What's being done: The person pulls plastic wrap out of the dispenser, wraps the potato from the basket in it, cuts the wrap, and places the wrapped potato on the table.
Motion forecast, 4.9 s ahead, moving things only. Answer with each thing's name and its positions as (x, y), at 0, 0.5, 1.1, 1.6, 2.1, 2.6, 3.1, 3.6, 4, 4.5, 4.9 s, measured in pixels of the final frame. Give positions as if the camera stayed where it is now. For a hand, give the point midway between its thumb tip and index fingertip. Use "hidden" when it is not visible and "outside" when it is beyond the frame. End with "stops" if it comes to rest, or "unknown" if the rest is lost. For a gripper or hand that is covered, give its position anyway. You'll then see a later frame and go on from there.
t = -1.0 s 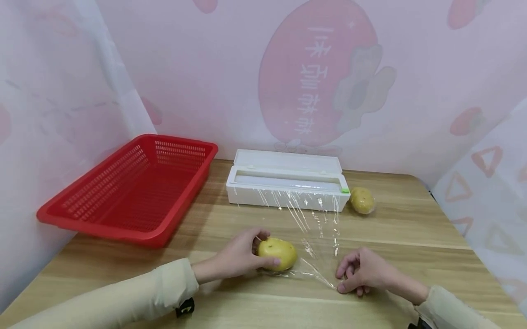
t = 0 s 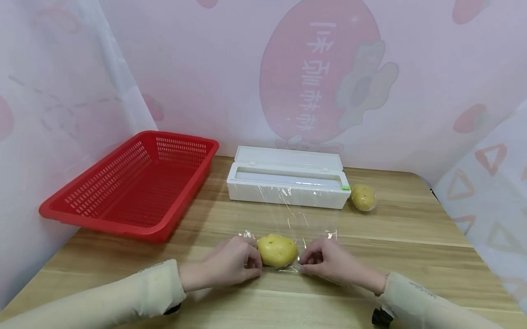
yellow potato: (278, 250) (278, 250) (278, 250) (278, 250) (278, 250) (278, 250) (274, 245) (274, 242) (275, 240) (275, 239) (274, 233)
clear plastic wrap sheet: (288, 232) (286, 233) (285, 232) (283, 231) (282, 231) (283, 229) (283, 223) (284, 219) (284, 218) (284, 217) (283, 211)
left hand: (251, 271) (252, 271) (251, 272) (250, 278) (250, 270) (249, 268) (247, 254) (248, 242) (255, 230) (267, 234) (267, 225)
right hand: (290, 268) (290, 267) (289, 271) (287, 273) (288, 273) (292, 270) (292, 256) (289, 247) (289, 240) (288, 237) (278, 237)

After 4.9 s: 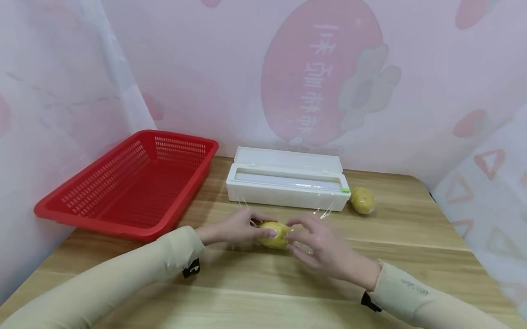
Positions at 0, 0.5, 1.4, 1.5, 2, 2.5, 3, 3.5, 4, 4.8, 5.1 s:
yellow potato: (274, 235) (274, 230) (276, 223) (276, 222) (274, 219) (273, 216) (273, 215) (271, 215) (276, 216) (277, 212) (276, 211)
clear plastic wrap sheet: (283, 213) (282, 209) (282, 207) (283, 207) (281, 205) stops
left hand: (267, 226) (263, 216) (262, 222) (261, 222) (258, 218) (254, 212) (252, 207) (252, 210) (263, 215) (263, 212) (264, 211)
right hand: (278, 240) (271, 232) (273, 223) (273, 221) (270, 220) (269, 218) (270, 214) (270, 216) (269, 215) stops

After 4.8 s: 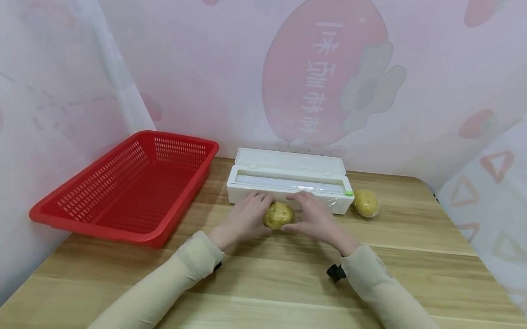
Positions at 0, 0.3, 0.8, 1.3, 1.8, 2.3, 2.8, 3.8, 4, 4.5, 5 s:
yellow potato: (278, 216) (278, 214) (275, 211) (276, 207) stops
left hand: (264, 215) (265, 214) (265, 211) (261, 207) (265, 210) (265, 207) (265, 208) (263, 207) (265, 205) (258, 209) (258, 206)
right hand: (272, 213) (272, 215) (271, 210) (274, 209) (276, 209) (276, 208) (276, 208) (278, 205) stops

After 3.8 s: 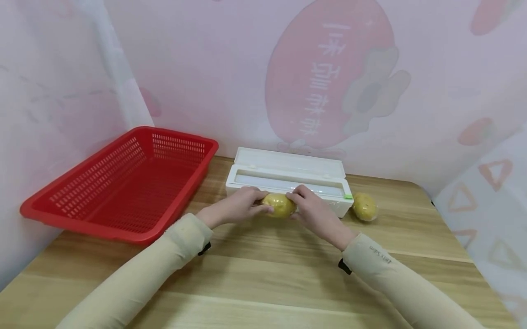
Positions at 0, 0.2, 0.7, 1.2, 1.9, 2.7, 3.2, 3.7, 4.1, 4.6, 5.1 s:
yellow potato: (278, 206) (280, 206) (276, 209) (275, 206) (275, 206) (281, 212) (281, 215) (282, 215) stops
clear plastic wrap sheet: (280, 202) (281, 202) (279, 204) (278, 204) (278, 204) (281, 208) (286, 210) (286, 211) (286, 211) (285, 211) (291, 213)
right hand: (277, 206) (279, 205) (279, 207) (279, 204) (279, 204) (281, 210) (300, 202) (326, 191) (324, 194) stops

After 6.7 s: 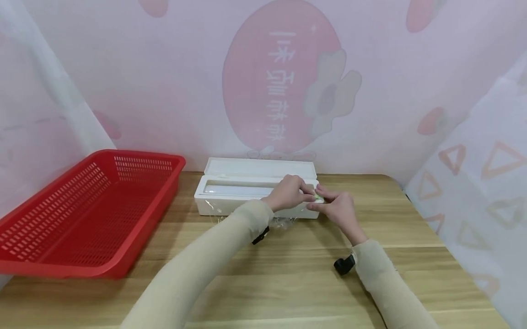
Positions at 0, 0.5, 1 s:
left hand: (305, 198) (294, 198) unknown

